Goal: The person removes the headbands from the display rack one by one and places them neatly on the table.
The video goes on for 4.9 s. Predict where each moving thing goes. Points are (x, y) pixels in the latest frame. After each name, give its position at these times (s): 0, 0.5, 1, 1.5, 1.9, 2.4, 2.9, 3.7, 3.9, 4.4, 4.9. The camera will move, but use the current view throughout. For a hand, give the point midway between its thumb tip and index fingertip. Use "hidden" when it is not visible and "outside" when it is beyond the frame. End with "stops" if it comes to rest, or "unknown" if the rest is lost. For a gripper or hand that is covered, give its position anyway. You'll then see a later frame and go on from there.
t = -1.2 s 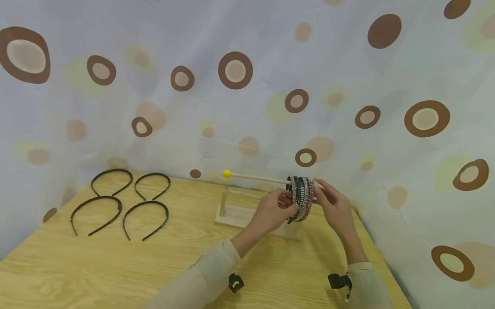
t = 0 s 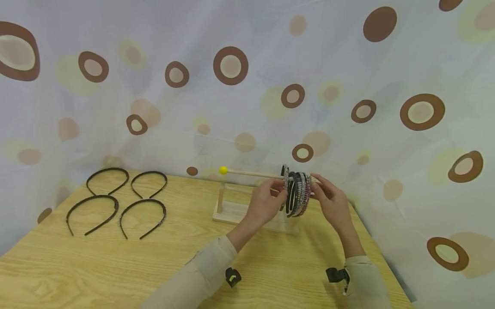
black toothed headband with pale beads: (285, 185) (281, 169) (272, 155) (265, 149) (237, 141) (198, 144) (191, 163) (187, 178) (186, 181) (185, 183) (185, 186)
left hand: (290, 186) (277, 170) (262, 156) (248, 146) (220, 136) (185, 136) (181, 152) (181, 168) (178, 170) (177, 172) (192, 155)

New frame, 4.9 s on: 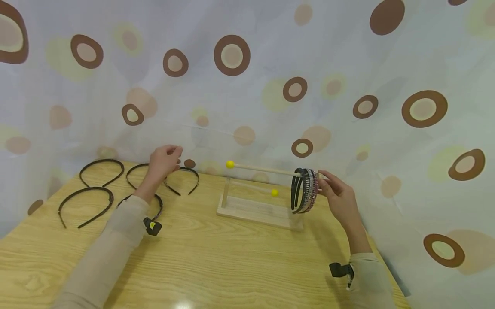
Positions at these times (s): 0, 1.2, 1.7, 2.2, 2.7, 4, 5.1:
black toothed headband with dark beads: (299, 190) (299, 190) (299, 190) (305, 190) (304, 188) (292, 158) (291, 143)
left hand: (190, 148) (275, 177) (305, 196) (309, 197) (307, 196) (290, 168) (279, 152)

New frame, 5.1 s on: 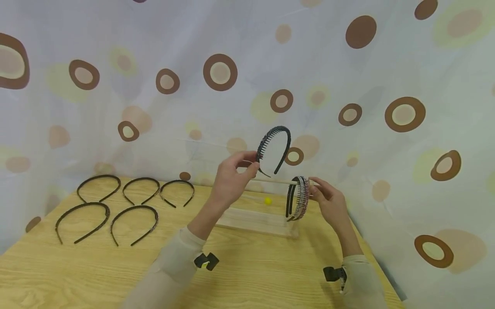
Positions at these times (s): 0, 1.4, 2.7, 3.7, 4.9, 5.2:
black toothed headband with dark beads: (273, 151) (188, 194) (177, 223) stops
black toothed headband with silver beads: (298, 197) (298, 197) (298, 197) (298, 197) (298, 197) (311, 199)
wooden display rack with yellow knobs: (262, 205) (275, 206) stops
left hand: (265, 160) (179, 188) (169, 213) (226, 210) (309, 211) (316, 209)
right hand: (314, 181) (324, 181) stops

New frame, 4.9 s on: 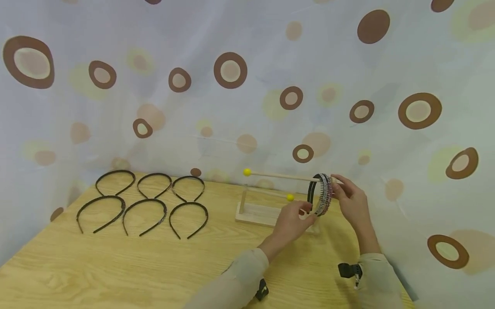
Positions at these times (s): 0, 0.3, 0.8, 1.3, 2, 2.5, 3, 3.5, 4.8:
black toothed headband with silver beads: (319, 194) (320, 193) (318, 192) (313, 189) (300, 159) (291, 147) (277, 142) (254, 151) (220, 183)
wooden display rack with yellow knobs: (284, 203) (285, 202) (283, 201) (283, 201) (283, 201) (283, 202) (289, 203) (300, 204) (304, 204)
left hand: (318, 209) (325, 207) (322, 205) (316, 200) (300, 173) (290, 160) (272, 153) (250, 157) (217, 180)
right hand: (335, 178) (335, 178) (335, 178) (335, 177) (335, 178) (335, 178) (341, 178) (352, 179) (355, 178)

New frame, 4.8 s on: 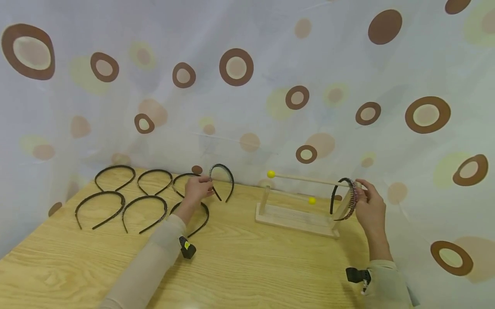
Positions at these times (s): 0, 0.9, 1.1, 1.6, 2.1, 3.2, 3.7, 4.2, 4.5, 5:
black toothed headband with pink beads: (345, 199) (345, 199) (345, 199) (345, 199) (345, 199) (345, 199) (345, 199) (345, 199) (367, 196) (370, 196)
left hand: (219, 179) (213, 192) (215, 194) (212, 190) (208, 183) (262, 187) (316, 202) (344, 214) (352, 216) (354, 218)

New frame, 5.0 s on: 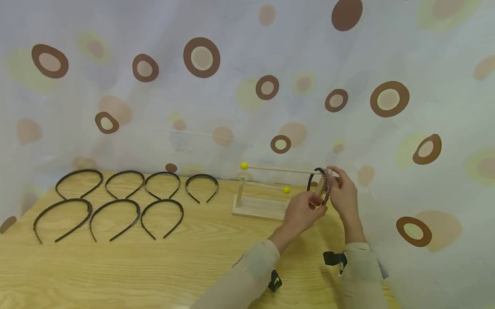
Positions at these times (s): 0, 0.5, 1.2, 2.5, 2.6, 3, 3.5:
black toothed headband with pink beads: (319, 188) (316, 184) (308, 161) (242, 141) (238, 145) (225, 185) (202, 211)
wooden display rack with yellow knobs: (280, 194) (280, 194) (280, 194) (291, 196) (293, 196) stops
left hand: (327, 204) (325, 196) (306, 173) (237, 150) (232, 153) (214, 182) (192, 210)
right hand: (332, 170) (332, 170) (332, 170) (342, 172) stops

